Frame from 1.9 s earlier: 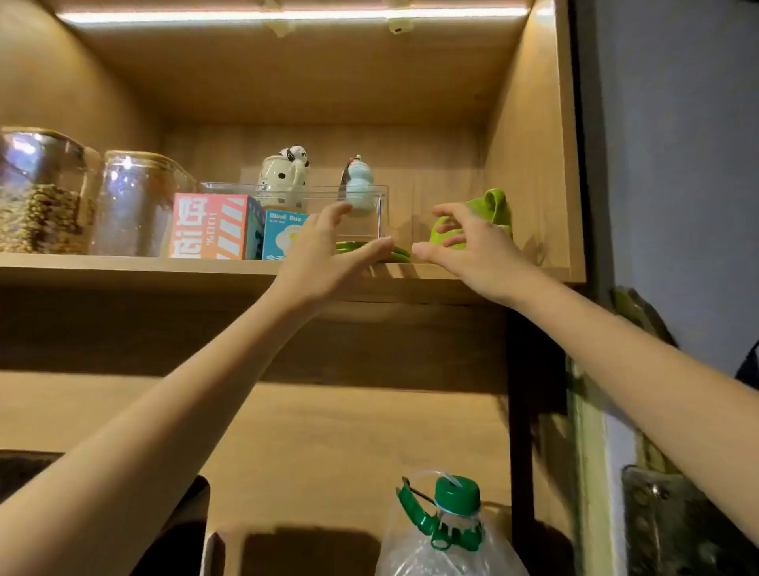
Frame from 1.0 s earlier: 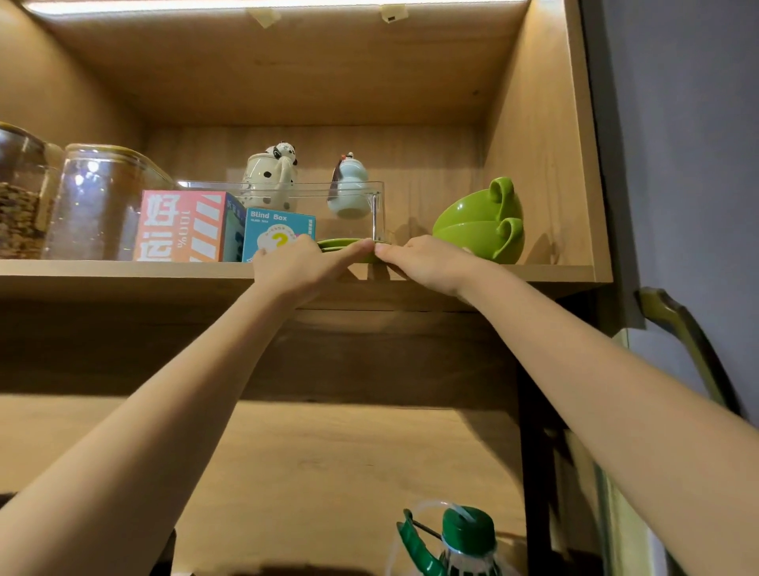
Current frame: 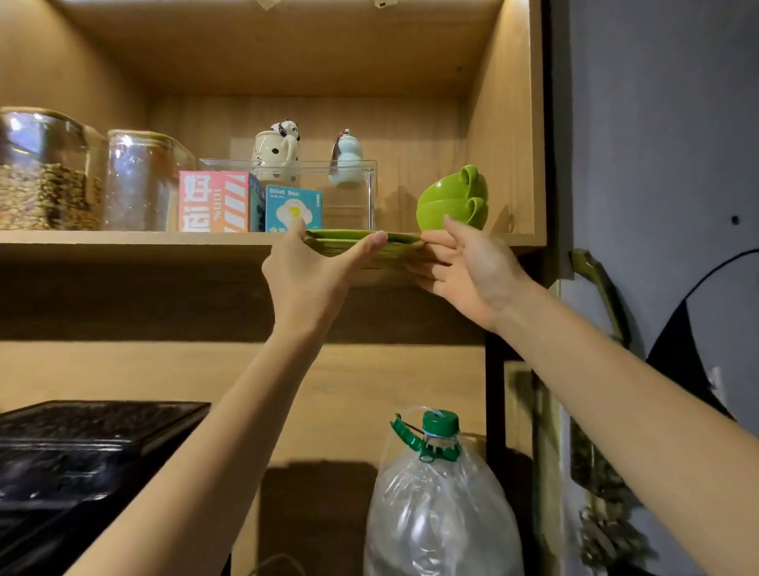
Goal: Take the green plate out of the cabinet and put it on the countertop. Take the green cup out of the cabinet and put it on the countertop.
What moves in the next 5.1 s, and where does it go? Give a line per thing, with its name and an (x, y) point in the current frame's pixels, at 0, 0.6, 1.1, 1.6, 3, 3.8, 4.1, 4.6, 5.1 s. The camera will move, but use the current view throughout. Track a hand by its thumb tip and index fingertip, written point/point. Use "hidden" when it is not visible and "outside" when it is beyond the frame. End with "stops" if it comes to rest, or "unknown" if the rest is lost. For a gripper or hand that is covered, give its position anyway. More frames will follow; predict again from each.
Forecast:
green saucer: (362, 238) outside outside outside outside stops
green saucer: (362, 248) outside outside outside outside stops
left hand: (389, 226)/(338, 227) outside/(298, 561) outside outside outside (490, 349)/(474, 328) (485, 246)/(448, 209) (466, 205)/(419, 164) (454, 204)/(443, 222)
right hand: (438, 219)/(414, 234) outside/(443, 571) outside outside outside (480, 372)/(466, 359) (494, 260)/(483, 238) (471, 223)/(493, 172) (454, 218)/(480, 197)

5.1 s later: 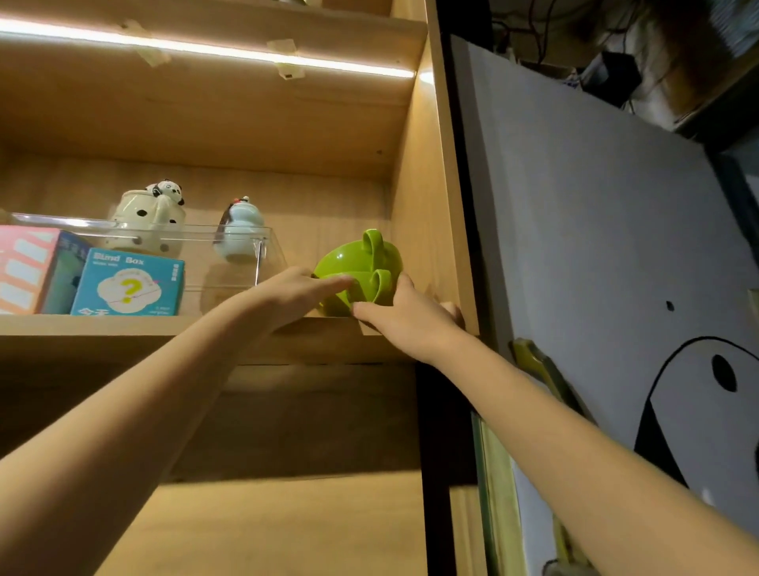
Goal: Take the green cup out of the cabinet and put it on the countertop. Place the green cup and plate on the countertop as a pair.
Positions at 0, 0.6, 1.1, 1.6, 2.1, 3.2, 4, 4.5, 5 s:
green cup with handle: (358, 258) (343, 239) (325, 210) (332, 429) hidden hidden hidden hidden hidden
green cup with handle: (358, 291) (345, 282) (331, 269) (316, 565) hidden hidden hidden hidden hidden
left hand: (355, 278)/(344, 302) (366, 269)/(350, 285) (358, 253)/(317, 262) (368, 536)/(284, 410) unknown
right hand: (353, 295)/(393, 271) (374, 287)/(389, 244) (411, 240)/(393, 223) (471, 461)/(423, 501) outside unknown

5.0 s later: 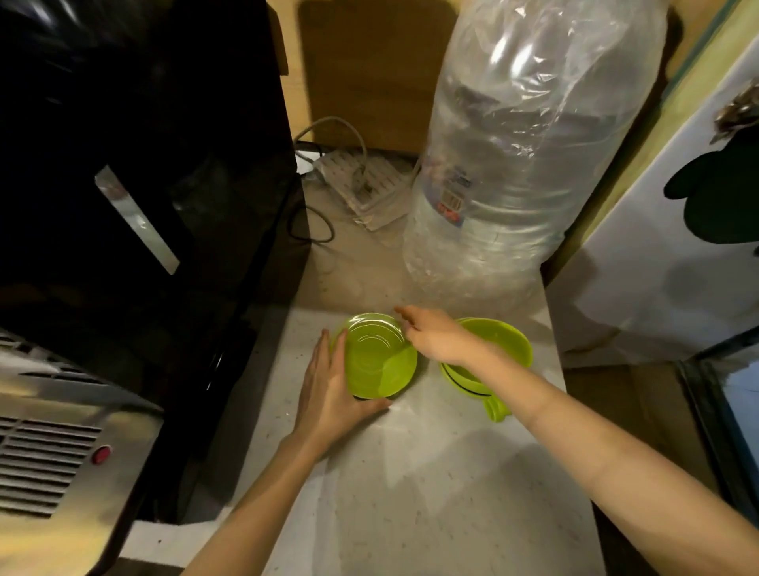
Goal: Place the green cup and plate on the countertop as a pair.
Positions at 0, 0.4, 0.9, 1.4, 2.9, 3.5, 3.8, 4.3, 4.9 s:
green saucer: (375, 355) (374, 358) (364, 420) (364, 466) (358, 463) stops
green cup with handle: (492, 347) (492, 347) (492, 347) (492, 347) (486, 355) (428, 323) (376, 336) (374, 347) (370, 347)
left hand: (395, 403)/(342, 324) (396, 408)/(344, 332) (377, 494)/(330, 389) (373, 551)/(336, 440) (459, 366)/(466, 398) (392, 336)/(398, 337) (346, 351)/(349, 349) (346, 363)/(349, 364) (349, 363)/(348, 372)
right hand: (404, 325)/(394, 308) (401, 326)/(388, 317) (397, 391)/(385, 372) (403, 447)/(389, 423) (515, 355)/(517, 361) (460, 330)/(461, 327) (406, 345)/(407, 332) (405, 347)/(399, 345) (405, 342)/(400, 349)

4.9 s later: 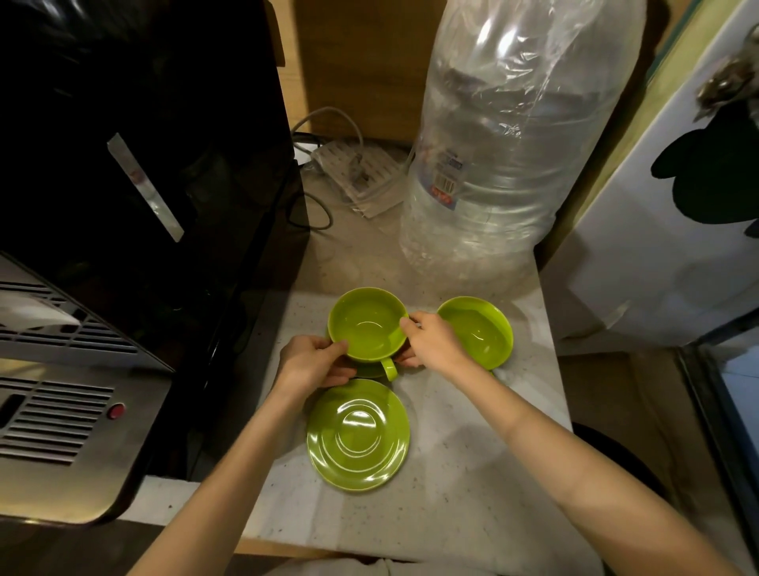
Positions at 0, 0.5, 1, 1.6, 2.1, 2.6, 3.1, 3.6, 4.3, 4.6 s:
green saucer: (358, 433) (358, 433) (358, 433) (358, 433) (358, 433) (358, 433) (358, 433) (358, 433) (363, 460) (378, 459)
green cup with handle: (476, 333) (476, 333) (485, 336) (484, 329) (383, 369) (353, 434) (357, 432) (359, 423) (362, 432) (382, 424)
left hand: (348, 340)/(347, 348) (436, 348)/(442, 355) (454, 347)/(459, 336) (455, 343)/(447, 329) (365, 398)/(350, 370) (341, 467)/(329, 438) (346, 467)/(331, 440) (312, 444)/(311, 447) (323, 463)/(320, 459) (338, 453)/(337, 453)
right hand: (401, 319)/(397, 327) (506, 322)/(499, 328) (486, 374)/(477, 382) (494, 368)/(485, 378) (415, 413)/(405, 428) (387, 475)/(382, 491) (392, 474)/(384, 489) (414, 420)/(409, 424) (405, 439)/(408, 438) (429, 433)/(429, 436)

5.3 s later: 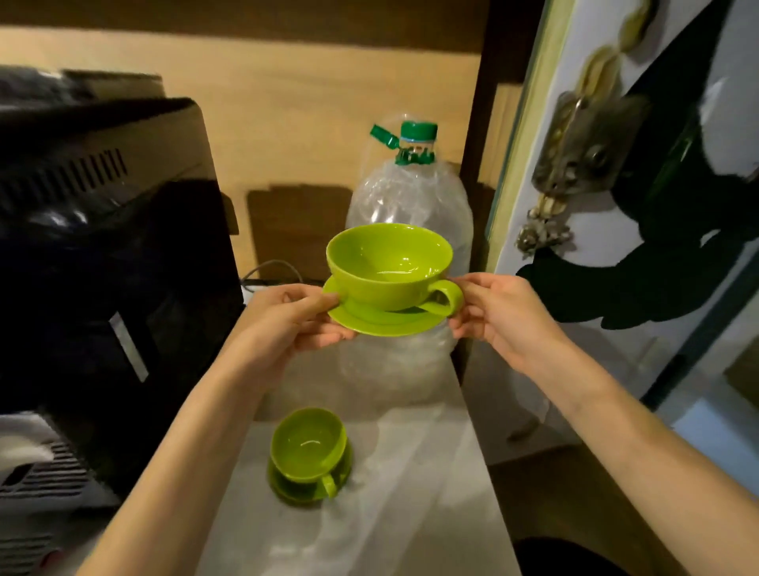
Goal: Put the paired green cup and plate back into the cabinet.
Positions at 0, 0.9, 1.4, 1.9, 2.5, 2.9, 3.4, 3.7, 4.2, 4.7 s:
green saucer: (389, 314) outside outside outside outside outside outside outside stops
green cup with handle: (389, 265) outside outside outside outside outside outside outside stops
left hand: (343, 293)/(353, 305) outside unknown
right hand: (443, 280)/(440, 293) outside unknown

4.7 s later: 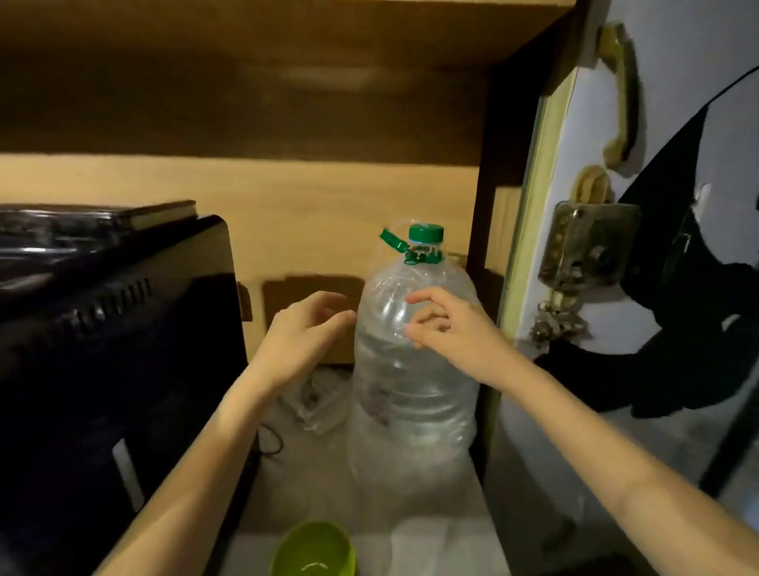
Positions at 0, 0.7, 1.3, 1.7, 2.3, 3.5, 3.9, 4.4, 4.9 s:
green saucer: hidden outside outside outside (355, 453) outside outside outside outside
green cup with handle: (314, 552) (314, 552) outside (325, 556) (357, 406) outside outside outside outside
left hand: (361, 308)/(352, 297) outside outside outside (320, 432)/(324, 433) outside outside outside outside
right hand: (402, 323)/(400, 297) (372, 555)/(366, 548) outside outside/(369, 566) (402, 431)/(401, 423) outside outside outside outside

